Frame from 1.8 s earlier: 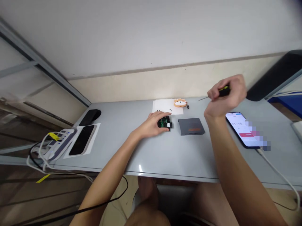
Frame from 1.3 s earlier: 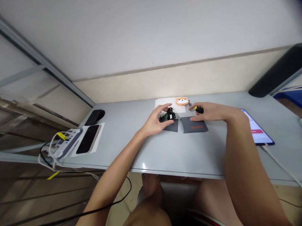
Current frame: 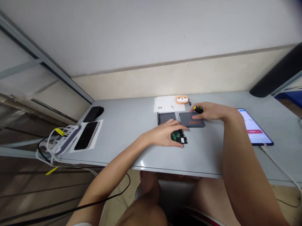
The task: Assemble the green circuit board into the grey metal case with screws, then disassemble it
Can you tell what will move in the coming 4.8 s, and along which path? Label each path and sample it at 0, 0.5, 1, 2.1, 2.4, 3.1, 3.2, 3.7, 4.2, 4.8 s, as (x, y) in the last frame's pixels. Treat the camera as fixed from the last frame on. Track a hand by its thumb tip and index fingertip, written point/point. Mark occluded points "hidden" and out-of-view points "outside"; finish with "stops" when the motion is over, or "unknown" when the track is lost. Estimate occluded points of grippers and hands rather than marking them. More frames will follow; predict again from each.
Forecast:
black and yellow screwdriver: (198, 110) (195, 108) (192, 109) stops
green circuit board: (178, 136) (176, 134) (176, 134) (174, 133) stops
grey case cover with orange lettering: (192, 120) (188, 118) stops
left hand: (183, 148)/(189, 133) (155, 118)/(159, 117) (155, 118)/(155, 118) (174, 132)/(173, 129) (163, 112)/(161, 117) (155, 114)/(147, 119) (155, 114)/(148, 119) stops
right hand: (192, 118)/(191, 115) (188, 116)/(188, 113) (185, 116)/(185, 114) (184, 115)/(184, 112) (184, 115)/(184, 113) (188, 116)/(185, 112) stops

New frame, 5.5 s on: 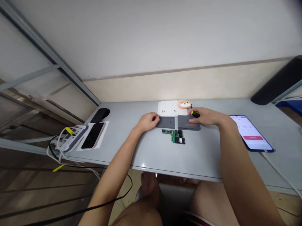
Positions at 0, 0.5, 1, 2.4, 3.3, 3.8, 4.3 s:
black and yellow screwdriver: (195, 114) (197, 107) (184, 143) (180, 125) (188, 118) (192, 107) (187, 110)
green circuit board: (175, 136) (175, 136) (173, 136) (169, 123) (171, 125) stops
left hand: (158, 117)/(155, 123) (157, 116)/(154, 123) (154, 119)/(155, 121) (155, 123)/(158, 124) (173, 132)/(176, 120) stops
right hand: (189, 120)/(188, 118) (188, 111)/(185, 108) (177, 143)/(173, 141) (172, 128)/(170, 126) (181, 119)/(179, 121) (197, 93)/(191, 106) (186, 102)/(185, 110)

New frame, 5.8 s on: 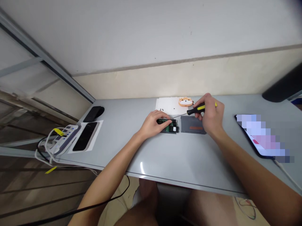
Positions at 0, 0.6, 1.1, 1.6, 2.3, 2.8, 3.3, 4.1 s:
black and yellow screwdriver: (193, 111) (192, 112) (192, 112) (191, 113) (189, 114) (187, 116) (184, 118) (177, 107)
tiny black screw: (171, 119) (170, 120) (170, 120) (169, 120) (174, 121) (175, 123) (175, 124) (171, 124)
left hand: (171, 120)/(170, 121) (170, 121)/(170, 122) (170, 122)/(169, 122) (167, 121)/(167, 123) (171, 130)/(173, 120) (171, 130)/(174, 124) (172, 130)/(174, 124) (173, 132)/(174, 122)
right hand: (204, 91)/(195, 108) (202, 92)/(194, 109) (202, 92)/(194, 109) (200, 93)/(193, 109) (190, 94)/(189, 111) (187, 99)/(187, 114) (182, 104)/(185, 117) (168, 92)/(173, 104)

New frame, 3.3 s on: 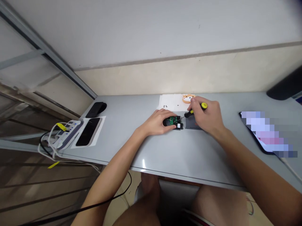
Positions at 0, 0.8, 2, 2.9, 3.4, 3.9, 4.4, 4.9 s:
black and yellow screwdriver: (191, 113) (184, 102) (183, 105) (184, 104) (187, 102) stops
left hand: (176, 126)/(178, 120) (177, 129)/(179, 119) (177, 129)/(173, 125) stops
right hand: (189, 99)/(191, 113) (176, 86)/(179, 99) (185, 86)/(181, 99) (186, 81)/(184, 92) (192, 77)/(187, 92) stops

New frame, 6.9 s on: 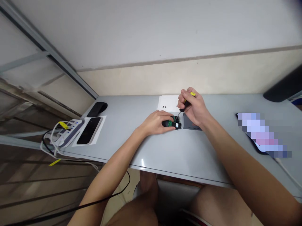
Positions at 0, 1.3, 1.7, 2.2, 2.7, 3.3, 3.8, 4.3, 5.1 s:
black and yellow screwdriver: (185, 105) (189, 98) (184, 100) (185, 99) (183, 98) (179, 101) (174, 104) (168, 101) (167, 103)
tiny black screw: hidden (174, 107) (165, 110) (165, 109) (165, 110) (162, 116) stops
left hand: (176, 128)/(172, 125) (164, 110)/(167, 111) (165, 112)/(165, 112) (164, 111)/(164, 112) (163, 111)/(164, 112) (157, 114)/(161, 116) (156, 115)/(163, 118) stops
right hand: (181, 90)/(189, 98) (197, 80)/(193, 95) (194, 81)/(187, 97) (196, 79)/(189, 96) (191, 81)/(188, 94) (182, 88)/(182, 96) (175, 93)/(176, 98) (158, 93)/(170, 96) (163, 85)/(165, 95)

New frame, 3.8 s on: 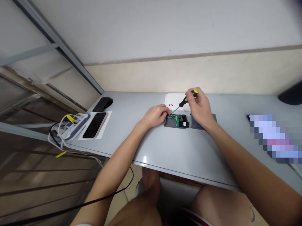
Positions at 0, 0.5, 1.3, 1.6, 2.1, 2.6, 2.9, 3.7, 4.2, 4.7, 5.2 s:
black and yellow screwdriver: (184, 102) (177, 99) (177, 100) (174, 101) (176, 99) (174, 100) (177, 97) (181, 99) (182, 100) (175, 100) (187, 86)
right hand: (187, 90)/(186, 96) (167, 90)/(180, 94) (176, 80)/(175, 92) (173, 82)/(171, 95) (176, 77)/(175, 92) (174, 81)/(175, 92) (182, 75)/(172, 88) (184, 74)/(182, 89) (182, 75)/(185, 92) (174, 77)/(175, 91) (179, 74)/(182, 78)

